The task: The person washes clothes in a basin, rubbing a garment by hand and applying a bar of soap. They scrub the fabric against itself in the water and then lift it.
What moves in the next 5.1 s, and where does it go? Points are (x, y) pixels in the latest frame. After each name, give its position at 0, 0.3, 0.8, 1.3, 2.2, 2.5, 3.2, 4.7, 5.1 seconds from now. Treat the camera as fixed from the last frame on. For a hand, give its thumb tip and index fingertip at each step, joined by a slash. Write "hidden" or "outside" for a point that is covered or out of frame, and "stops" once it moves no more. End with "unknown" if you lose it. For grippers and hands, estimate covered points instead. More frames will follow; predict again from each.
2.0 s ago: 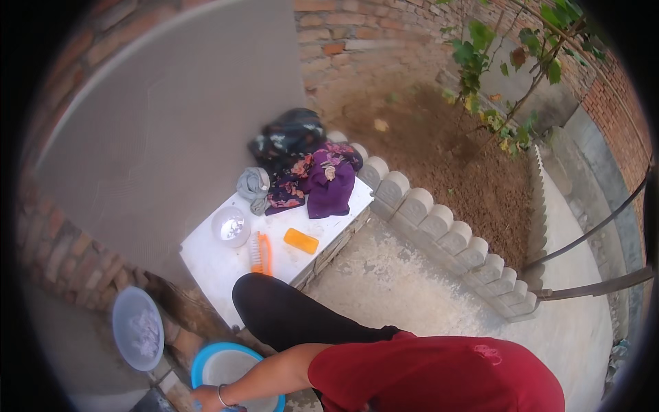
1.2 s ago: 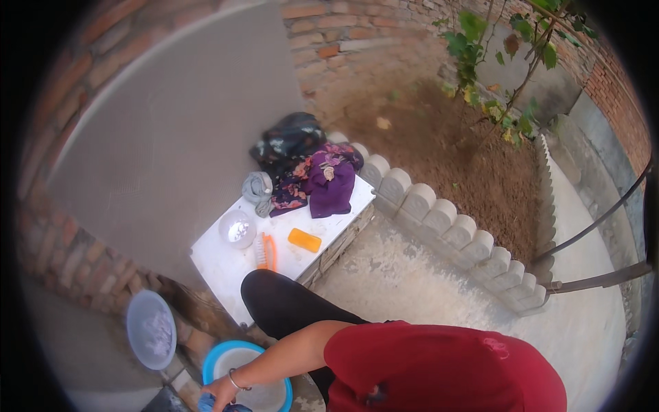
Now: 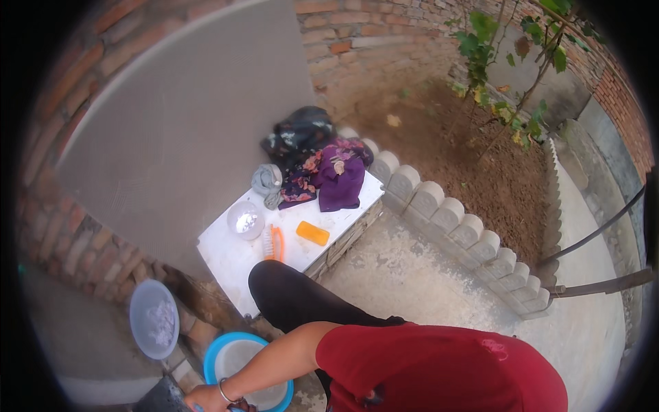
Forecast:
blue printed garment: (235, 408) (252, 405) (234, 402) (211, 398) (225, 404) (230, 403) hidden (220, 368) (201, 337)
left hand: (225, 408)/(230, 400) (240, 396)/(242, 392) (250, 385)/(228, 381) (207, 410)/(210, 387) (237, 400)/(233, 396) (242, 393)/(238, 392) (264, 384)/(246, 385) (217, 404)/(221, 387) (239, 399)/(241, 391)
right hand: outside/(198, 411) (212, 403)/(203, 398) (225, 393)/(218, 387) (189, 385)/(183, 375) (196, 401)/(194, 400) (206, 393)/(203, 390) (234, 384)/(233, 382) (200, 366)/(200, 366) (178, 341)/(178, 334)

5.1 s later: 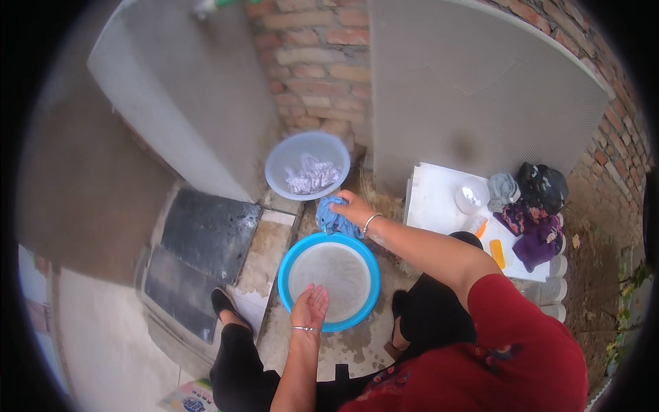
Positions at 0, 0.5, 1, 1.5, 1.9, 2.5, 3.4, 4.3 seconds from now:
blue printed garment: (334, 218) (316, 171) stops
grey garment: (504, 191) (504, 191) (504, 191) (504, 191) (504, 191) (502, 188) (363, 283) (356, 289)
left hand: (309, 289)/(313, 285) (313, 292)/(317, 289) (304, 294)/(307, 293) (291, 296)/(295, 296) (287, 302)/(294, 300) (289, 305)/(293, 305) (321, 281)/(331, 266) (322, 291)/(321, 292)
right hand: (329, 204)/(331, 199) (331, 198)/(328, 182) (512, 221)/(510, 212) (537, 240)/(554, 230) (526, 224)/(531, 209) (502, 193)/(505, 184) (374, 258)/(366, 252) (369, 275)/(367, 265)

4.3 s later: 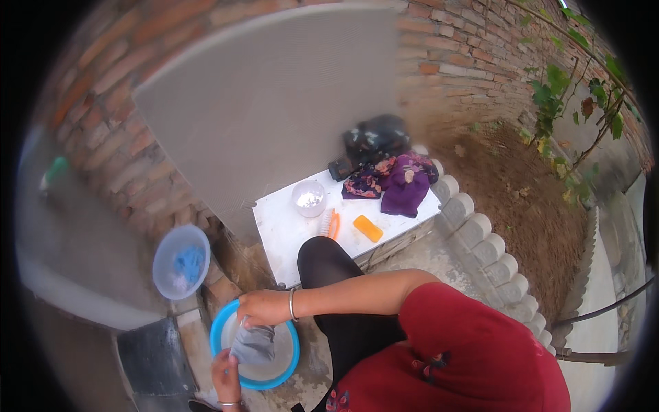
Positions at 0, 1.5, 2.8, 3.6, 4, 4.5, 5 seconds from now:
grey garment: (253, 343) (234, 360) (235, 329) (260, 346) (266, 345) (275, 344) (269, 356)
left hand: (234, 359)/(237, 360) (190, 372)/(197, 356) (194, 367)/(198, 362) (257, 361)/(243, 359) (287, 359)/(262, 349) (271, 354)/(260, 357) (259, 356)/(267, 345)
right hand: (250, 328)/(245, 321) (232, 347)/(229, 343) (233, 299)/(239, 299) (267, 335)/(255, 331) (281, 346)/(268, 344) (268, 328)/(262, 320) (262, 380)/(270, 376)

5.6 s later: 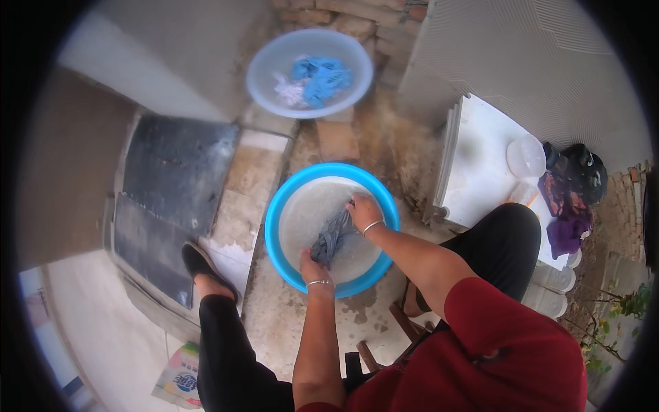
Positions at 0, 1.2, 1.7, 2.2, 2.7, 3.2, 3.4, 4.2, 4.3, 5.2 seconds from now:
grey garment: (332, 236) (331, 233) (329, 245) (334, 236) (340, 224) (332, 242) (331, 255) (317, 269) (319, 268) (282, 255)
left hand: (301, 248)/(314, 243) (309, 248)/(311, 250) (313, 243)/(325, 240) (311, 237)/(326, 232) (296, 228)/(319, 229) (252, 236)/(276, 223) (249, 240)/(275, 227) (326, 254)/(313, 216) (322, 259)/(310, 222) (276, 255)/(281, 224)
right hand: (346, 204)/(350, 200) (340, 205)/(347, 194) (334, 236)/(338, 233) (308, 248)/(315, 254) (341, 182)/(339, 191) (338, 227)/(330, 223) (327, 252)/(320, 248) (307, 248)/(294, 224) (306, 235)/(300, 216) (345, 206)/(330, 182)

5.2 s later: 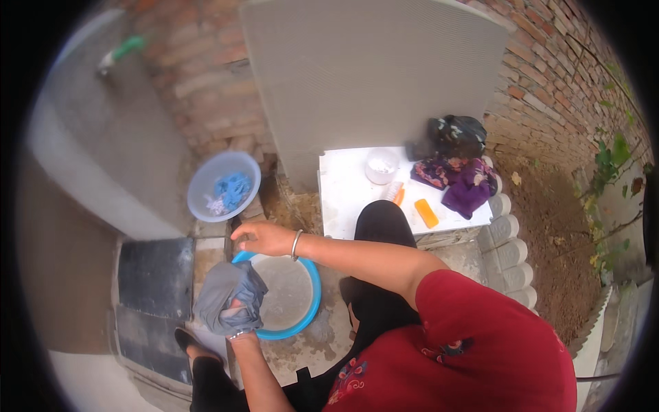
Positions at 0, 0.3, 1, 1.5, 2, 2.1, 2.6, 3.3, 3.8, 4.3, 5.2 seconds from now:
grey garment: (230, 296) (235, 296) (235, 301) (237, 298) (243, 289) (243, 292) (254, 281) (251, 279) (263, 311) (262, 311) (236, 278)
orange soap bar: (426, 213) (426, 213) (426, 210) (423, 208) (402, 181) (354, 201) (248, 325) (236, 320) (234, 287) (228, 296) (239, 327)
left hand: (223, 293)/(225, 277) (225, 291)/(227, 276) (224, 295)/(229, 282) (227, 292)/(233, 279) (231, 285)/(240, 269) (232, 285)/(241, 268) (237, 289)/(245, 267) (236, 299)/(237, 279) (230, 293)/(235, 274) (233, 289)/(236, 268) (225, 290)/(230, 272)
right hand: (242, 246)/(235, 238) (293, 209)/(286, 199) (422, 217)/(436, 206) (419, 216)/(429, 207) (396, 171)/(393, 151) (342, 194)/(341, 168) (237, 322)/(231, 314) (230, 310)/(220, 308) (231, 296)/(219, 294) (232, 298)/(217, 297) (231, 312)/(216, 311)

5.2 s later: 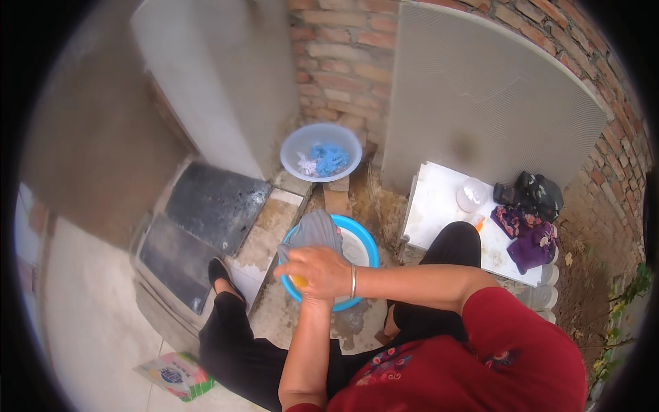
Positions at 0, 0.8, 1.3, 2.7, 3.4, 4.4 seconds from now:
grey garment: (314, 235) (316, 258) (304, 246) (321, 252) (324, 251) (316, 242)
orange soap bar: (299, 279) (314, 204) (353, 230) (297, 216) (303, 217) (346, 214)
left hand: (299, 241)/(311, 227) (291, 251)/(313, 226) (272, 244)/(294, 222) (303, 237)/(318, 220) (311, 239)/(322, 224) (294, 239)/(312, 219)
right hand: (299, 262)/(286, 256) (313, 206)/(305, 193) (334, 223)/(327, 219) (289, 235)/(290, 227) (294, 230)/(292, 224) (326, 209)/(321, 204)

